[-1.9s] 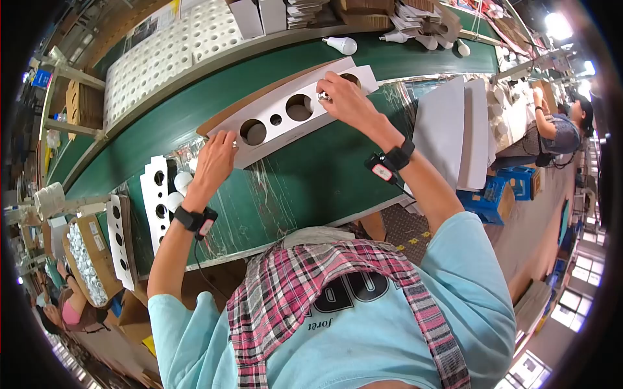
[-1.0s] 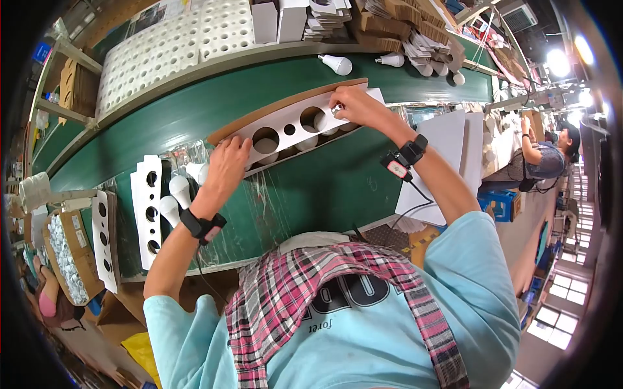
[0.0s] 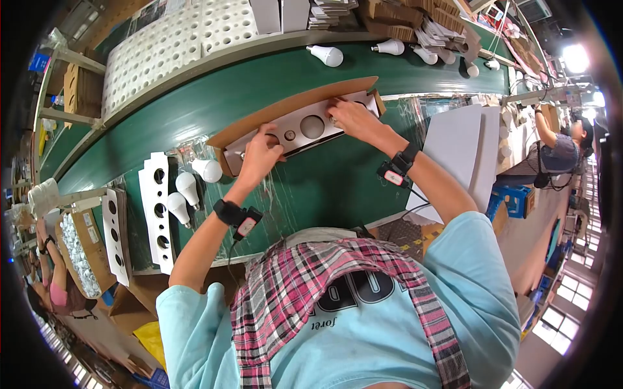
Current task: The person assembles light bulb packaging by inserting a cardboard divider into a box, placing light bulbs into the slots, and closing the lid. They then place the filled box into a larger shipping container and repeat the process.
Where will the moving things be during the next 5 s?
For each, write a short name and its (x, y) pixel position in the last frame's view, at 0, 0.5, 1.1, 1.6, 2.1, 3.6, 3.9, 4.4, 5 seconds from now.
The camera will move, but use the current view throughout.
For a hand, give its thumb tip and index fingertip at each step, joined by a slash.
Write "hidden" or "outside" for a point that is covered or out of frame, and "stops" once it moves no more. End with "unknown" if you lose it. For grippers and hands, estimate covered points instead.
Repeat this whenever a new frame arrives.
long white cardboard box: (296, 123) (296, 124) (279, 94) (193, 77) (189, 57) stops
white cardboard divider with holes: (300, 131) (302, 134) (280, 99) (192, 79) (187, 61) stops
long white cardboard box: (450, 151) (450, 151) (450, 151) (450, 151) (408, 141) (376, 95) (365, 104) (358, 114) (358, 118)
white light bulb: (327, 55) (327, 55) (327, 55) (327, 55) (327, 55) (381, 133) (368, 124) (347, 123) (350, 127)
left hand: (279, 148)/(278, 133) (277, 150)/(277, 132) (218, 121)/(225, 115) (143, 126)/(143, 118) (250, 94)/(258, 79) (325, 141)/(338, 108) (312, 136)/(320, 125) (315, 154)/(321, 141) (320, 154)/(324, 141)
right hand: (339, 122)/(333, 115) (360, 116)/(356, 112) (364, 112)/(363, 110) (458, 114)/(472, 106) (439, 133)/(432, 136) (408, 129)/(378, 121) (373, 147)/(372, 110) (350, 138)/(352, 111) (349, 132)/(354, 121)

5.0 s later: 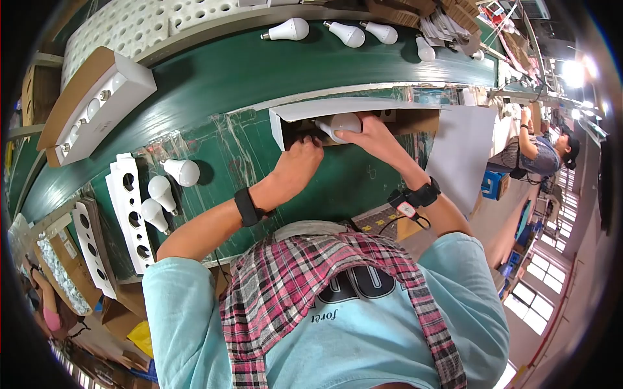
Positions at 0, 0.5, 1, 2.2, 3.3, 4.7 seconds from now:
long white cardboard box: (352, 121) (349, 122) (295, 138) (301, 136) (307, 134) (307, 134)
white light bulb: (341, 126) (304, 135) (269, 144) stops
white light bulb: (347, 34) (347, 34) (347, 34) (397, 101) (319, 131) (330, 128)
white light bulb: (288, 30) (288, 30) (288, 30) (288, 30) (288, 30) (307, 180)
left hand: (305, 157)/(310, 142) (307, 161)/(311, 149) (234, 185)/(241, 170) (295, 163)/(316, 147) (300, 168)/(318, 147) (291, 187)/(303, 136)
right hand: (340, 136)/(345, 119) (314, 130)/(322, 113) (417, 50)/(391, 47) (430, 117)/(413, 77) (317, 142)/(313, 124) (413, 47)/(398, 23)

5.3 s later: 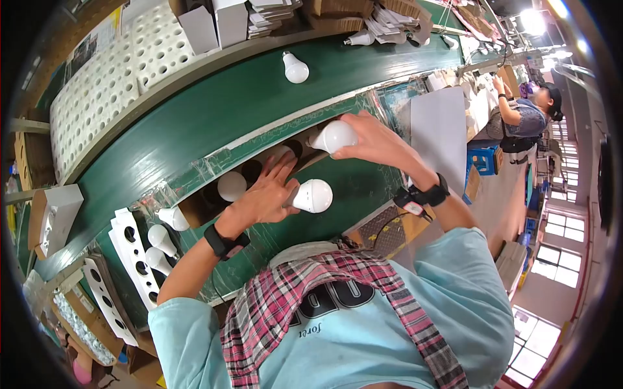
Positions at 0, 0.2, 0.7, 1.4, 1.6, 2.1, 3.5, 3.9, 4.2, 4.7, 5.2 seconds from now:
long white cardboard box: (263, 173) (259, 161) (265, 166) (271, 165) stops
white light bulb: (334, 137) (321, 128) (316, 138) (330, 149) stops
white light bulb: (311, 196) (311, 192) (312, 195) (265, 180) (272, 185) (273, 175) (264, 177) stops
white light bulb: (295, 68) (295, 68) (295, 68) (295, 68) (295, 68) (295, 68) (196, 116) (171, 208) stops
white light bulb: (360, 39) (360, 39) (360, 39) (360, 39) (360, 39) (360, 39) (360, 39) (360, 39) (273, 51) (293, 56) (349, 319)
white cardboard divider with holes: (137, 261) (137, 261) (137, 261) (137, 261) (137, 261) (137, 261) (137, 261) (139, 259) (107, 253) (63, 175) (221, 136)
left hand: (293, 210)/(292, 186) (291, 207)/(288, 183) (293, 209)/(292, 184) (283, 209)/(291, 172) (297, 206)/(296, 173) (248, 201)/(250, 188) (167, 299)/(134, 296) (165, 305)/(140, 298) (142, 307)/(127, 301) (78, 264)/(101, 215) (201, 222)/(244, 202)
right hand: (337, 156)/(344, 129) (320, 148)/(330, 126) (314, 154)/(320, 135) (319, 175)/(317, 157) (309, 217)/(312, 183) (293, 182)/(291, 168) (181, 121)/(197, 118) (174, 162)/(179, 146) (304, 62)/(294, 45) (304, 77)/(302, 57) (328, 245)/(315, 193)

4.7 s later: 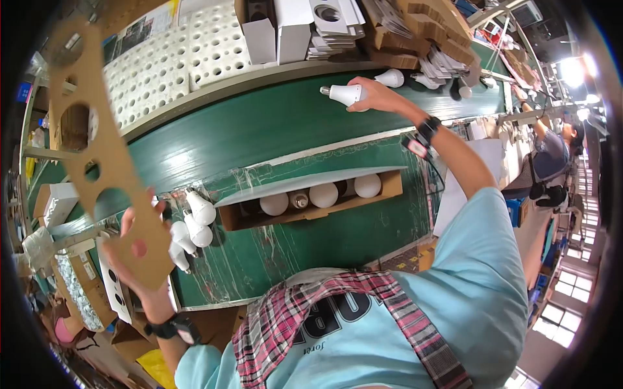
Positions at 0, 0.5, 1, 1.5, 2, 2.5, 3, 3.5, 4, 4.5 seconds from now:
white light bulb: (344, 93) (333, 192) (316, 218) (305, 195) (274, 216) (331, 254) (320, 243) (314, 231) (290, 217) (260, 199)
white light bulb: (389, 78) (389, 78) (389, 78) (389, 78) (406, 125) (420, 189) (397, 225) (402, 225) (401, 229) (379, 220)
white cardboard divider with holes: (102, 156) (266, 163) (323, 154) (301, 106) (348, 83) (424, 232) (394, 232) (382, 227) (382, 229) (343, 222)
left hand: (100, 241)/(134, 203) (235, 237)/(278, 227) (298, 284)/(297, 243) (283, 201)/(284, 192) (260, 198)/(247, 192) (364, 268)/(357, 255) (357, 256)/(351, 248) (350, 248)/(346, 242) (344, 248)/(339, 240) (269, 245)/(262, 242)
right hand: (350, 111)/(350, 90) (345, 278)/(344, 230) (327, 295)/(329, 257) (368, 189)/(339, 169) (348, 91)/(345, 80) (415, 206)/(420, 191) (390, 229)/(400, 218) (399, 233)/(406, 224) (406, 227)/(411, 220) (390, 226)/(396, 216)

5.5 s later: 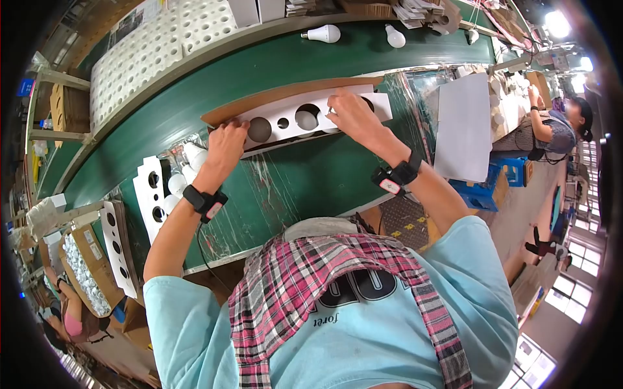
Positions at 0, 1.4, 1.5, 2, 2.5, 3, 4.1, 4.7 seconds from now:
long white cardboard box: (290, 110) (290, 110) (294, 117) (246, 72) (184, 89) (167, 86) stops
white light bulb: (259, 129) (259, 129) (259, 129) (210, 93) (154, 106) (112, 133) stops
white light bulb: (307, 120) (307, 120) (307, 120) (261, 79) (185, 90) (132, 118) stops
white light bulb: (355, 113) (355, 113) (355, 113) (309, 68) (222, 73) (209, 64) (209, 64) hidden
white light bulb: (286, 127) (286, 127) (286, 127) (238, 86) (169, 100) (160, 92) (160, 92) hidden
white light bulb: (328, 119) (335, 113) (335, 116) (288, 72) (204, 81) (194, 72) (194, 72) hidden
white cardboard divider with holes: (295, 120) (296, 121) (297, 123) (249, 82) (179, 93) (163, 88) stops
long white cardboard box: (463, 126) (463, 126) (463, 126) (463, 126) (463, 126) (425, 132) (321, 104) (321, 104)
white light bulb: (395, 37) (395, 37) (395, 37) (395, 37) (395, 37) (395, 37) (395, 37) (328, 20)
white light bulb: (323, 34) (323, 34) (323, 34) (323, 34) (323, 34) (323, 34) (323, 34) (239, 58)
left hand: (239, 139)/(243, 128) (277, 134)/(275, 116) (261, 150)/(259, 135) (196, 118)/(198, 111) (142, 127)/(143, 114) (321, 151)/(317, 98) (229, 98)/(236, 89) (222, 76)/(225, 57)
right hand: (329, 114)/(334, 106) (346, 120)/(343, 106) (363, 128)/(360, 116) (329, 81)/(324, 80) (436, 69)/(449, 57) (441, 116)/(435, 123) (427, 74)/(414, 78) (305, 47)/(312, 54)

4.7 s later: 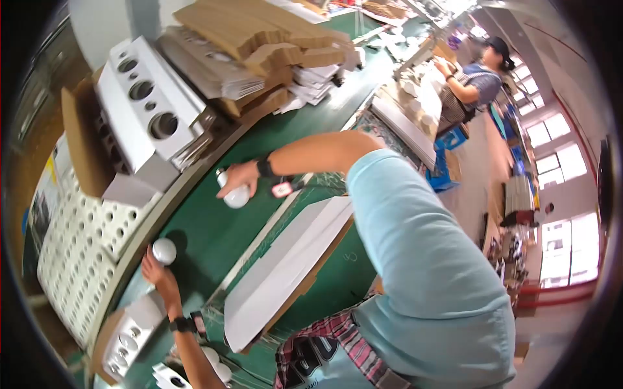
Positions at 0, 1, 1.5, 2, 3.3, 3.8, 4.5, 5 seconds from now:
white light bulb: (234, 191) (372, 308) (346, 361) (310, 330) (257, 292) stops
white light bulb: (164, 251) (334, 370) (340, 364) (299, 349) (290, 340) (329, 267) (307, 246) (299, 252)
left hand: (159, 266)/(148, 247) (309, 362)/(301, 345) (308, 359)/(319, 344) (285, 345)/(285, 329) (289, 343)/(277, 327) (289, 310)/(283, 292) (276, 303)/(285, 283) (278, 302)/(288, 283)
right hand: (218, 199)/(228, 196) (394, 265)/(340, 251) (363, 346)/(331, 342) (333, 322)/(304, 323) (288, 323)/(271, 292) (349, 273)/(332, 255) (319, 256)/(301, 239) (301, 265)/(292, 241)

